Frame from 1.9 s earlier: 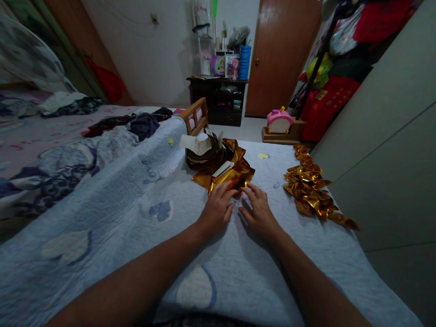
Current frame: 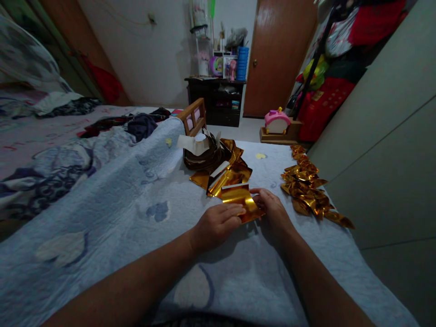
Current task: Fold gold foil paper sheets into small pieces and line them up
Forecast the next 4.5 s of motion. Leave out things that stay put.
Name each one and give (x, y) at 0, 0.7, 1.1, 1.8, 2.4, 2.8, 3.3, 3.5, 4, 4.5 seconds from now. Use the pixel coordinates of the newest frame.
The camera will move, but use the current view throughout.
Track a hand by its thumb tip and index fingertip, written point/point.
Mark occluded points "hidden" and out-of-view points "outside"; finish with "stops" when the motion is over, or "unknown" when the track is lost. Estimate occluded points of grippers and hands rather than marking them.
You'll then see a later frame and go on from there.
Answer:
gold foil paper sheet: (241, 203) (249, 216) (241, 216) (243, 213) (240, 218) (241, 215) (240, 221) (239, 224) stops
left hand: (239, 221)/(243, 224) (235, 216)/(239, 210) (226, 207)/(226, 187) (230, 206)/(236, 201) (236, 228)/(239, 205) (234, 221)/(235, 221) (232, 216)/(226, 220) (231, 219)/(228, 220) (228, 219)/(228, 218) (226, 214)/(226, 216)
right hand: (256, 193)/(250, 193) (252, 200)/(250, 203) (248, 211)/(246, 210) (250, 212)/(248, 205) (252, 229)/(243, 220) (251, 222)/(246, 227) (250, 220)/(248, 223) (251, 213)/(250, 218) (249, 217)/(245, 218) (247, 215)/(245, 214)

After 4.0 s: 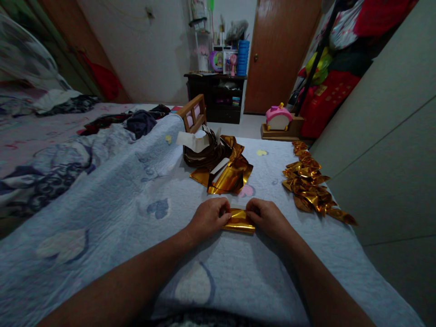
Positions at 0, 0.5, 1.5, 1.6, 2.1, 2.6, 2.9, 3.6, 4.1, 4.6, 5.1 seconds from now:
left hand: (229, 216)/(229, 215) (227, 211)/(227, 213) (232, 210)/(231, 214) (233, 214)/(231, 213) (232, 223)/(232, 220) (231, 212)/(234, 209) (232, 209)/(235, 208) (234, 205)/(232, 208) stops
right hand: (250, 214)/(246, 215) (248, 212)/(246, 211) (248, 210)/(247, 208) (248, 209)/(247, 208) (248, 210)/(246, 208) (248, 209)/(246, 210) (248, 209)/(248, 211) (245, 206)/(247, 213) stops

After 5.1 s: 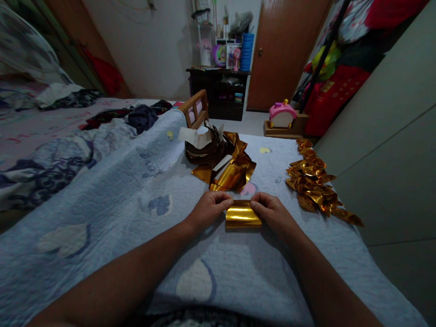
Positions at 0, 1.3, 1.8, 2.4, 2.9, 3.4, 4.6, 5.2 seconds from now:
gold foil paper sheet: (243, 214) (238, 213) (238, 214) (237, 214) (235, 213) (236, 214) (238, 214) (237, 207)
left hand: (235, 202)/(234, 207) (230, 203)/(231, 206) (233, 206)/(234, 211) (236, 219)/(236, 214) (234, 228)/(237, 211) (232, 235)/(237, 211) (234, 237)/(236, 212) (237, 215)/(236, 217)
right hand: (249, 203)/(252, 208) (247, 203)/(248, 204) (248, 202)/(246, 204) (240, 211)/(242, 209) (233, 219)/(240, 211) (235, 223)/(241, 208) (248, 226)/(244, 219) (237, 217)/(233, 214)

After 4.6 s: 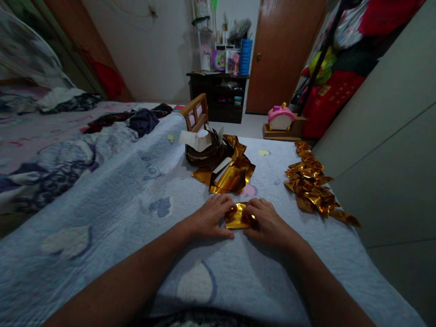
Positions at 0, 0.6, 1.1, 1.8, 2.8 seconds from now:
gold foil paper sheet: (238, 216) (236, 209) (238, 203) (237, 204) (238, 211)
left hand: (234, 238)/(236, 214) (237, 216)/(236, 219) (229, 207)/(228, 211) (232, 212)/(230, 217) (231, 217)/(230, 221)
right hand: (248, 227)/(243, 220) (237, 218)/(233, 216) (254, 206)/(250, 210) (250, 209)/(246, 214) (248, 213)/(248, 220)

